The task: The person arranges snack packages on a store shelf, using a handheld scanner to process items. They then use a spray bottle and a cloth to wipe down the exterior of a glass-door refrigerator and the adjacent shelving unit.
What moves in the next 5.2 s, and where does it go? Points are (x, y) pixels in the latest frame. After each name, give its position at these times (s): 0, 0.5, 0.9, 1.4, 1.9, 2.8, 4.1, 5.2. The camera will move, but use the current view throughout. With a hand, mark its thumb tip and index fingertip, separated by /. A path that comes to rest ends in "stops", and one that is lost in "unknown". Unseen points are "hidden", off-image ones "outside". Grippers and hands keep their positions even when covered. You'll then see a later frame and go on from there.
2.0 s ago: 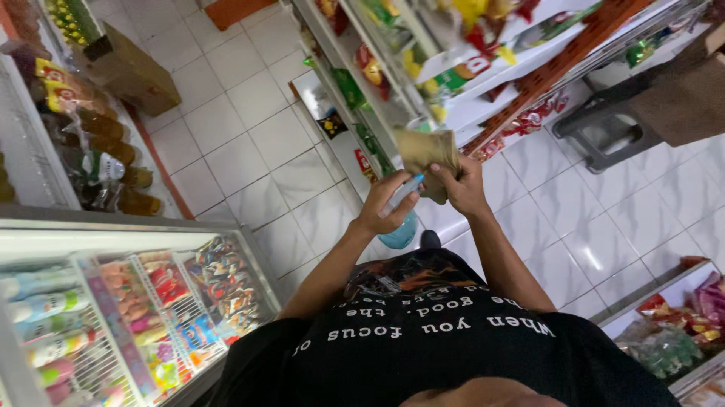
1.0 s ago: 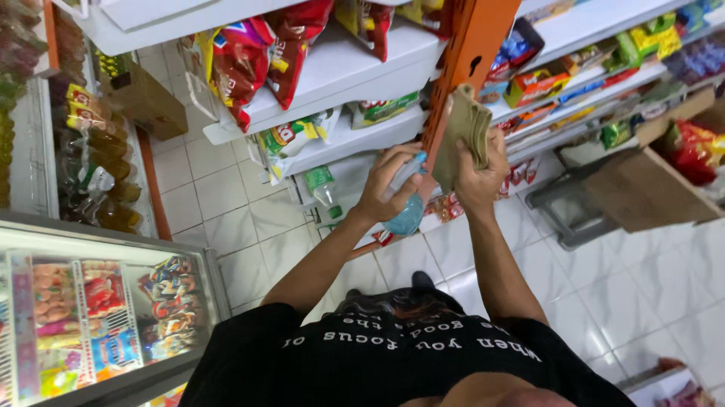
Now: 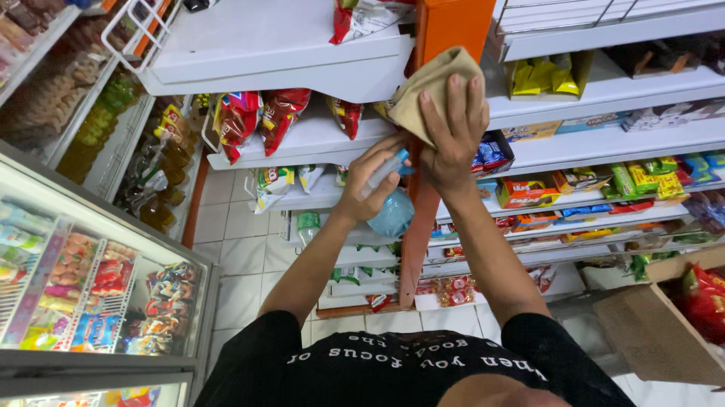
blue spray bottle: (390, 202) (390, 183) (392, 184) (393, 195) (393, 209) (393, 229) (397, 238) (402, 243)
folded beige cloth: (434, 96) (452, 62) (447, 101) (441, 115) (443, 118) (434, 155) (430, 191) (430, 198)
left hand: (399, 171)/(405, 159) (408, 144)/(416, 130) (404, 145)/(416, 132) (405, 163)/(413, 153) (405, 181)/(411, 171) (405, 202)/(409, 195) (404, 214)/(408, 210) (408, 219)/(412, 215)
right hand: (426, 122)/(422, 95) (434, 94)/(441, 57) (419, 119)/(432, 94) (415, 142)/(427, 116) (415, 148)/(432, 121) (420, 172)/(426, 151) (407, 211)/(424, 189) (409, 214)/(422, 196)

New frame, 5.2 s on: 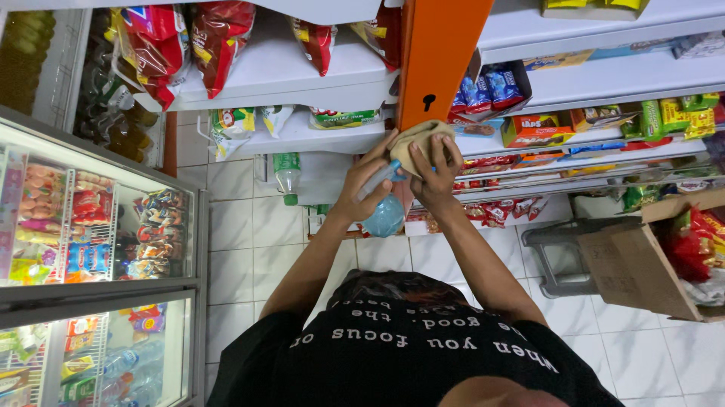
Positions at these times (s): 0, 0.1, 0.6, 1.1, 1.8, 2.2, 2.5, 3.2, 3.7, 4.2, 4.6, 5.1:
blue spray bottle: (383, 207) (381, 208) (381, 212) (381, 211) (380, 215) (382, 211) (382, 213) (378, 221) (378, 222) (384, 232) (382, 238) (384, 240)
folded beige cloth: (420, 146) (421, 141) (422, 151) (413, 150) (414, 169) (414, 154) (412, 170) (409, 176) (410, 177) (408, 186) (405, 195) (402, 204)
left hand: (390, 181)/(397, 173) (390, 184)/(396, 174) (392, 184)/(398, 175) (390, 186)/(396, 175) (391, 194)/(394, 180) (388, 194)/(387, 177) (390, 196)/(392, 183) (387, 206)/(391, 196) (388, 204)/(392, 198) (397, 220)/(397, 211) (391, 228)/(392, 220) (390, 230)/(393, 223)
right hand: (395, 164)/(411, 144) (399, 161)/(415, 142) (407, 170)/(417, 150) (396, 168)/(403, 152) (404, 178)/(404, 168) (404, 165)/(408, 153) (397, 180)/(405, 170) (393, 185)/(403, 175) (399, 188)/(405, 176) (401, 197)/(405, 187) (401, 203)/(401, 196) (393, 213)/(398, 207)

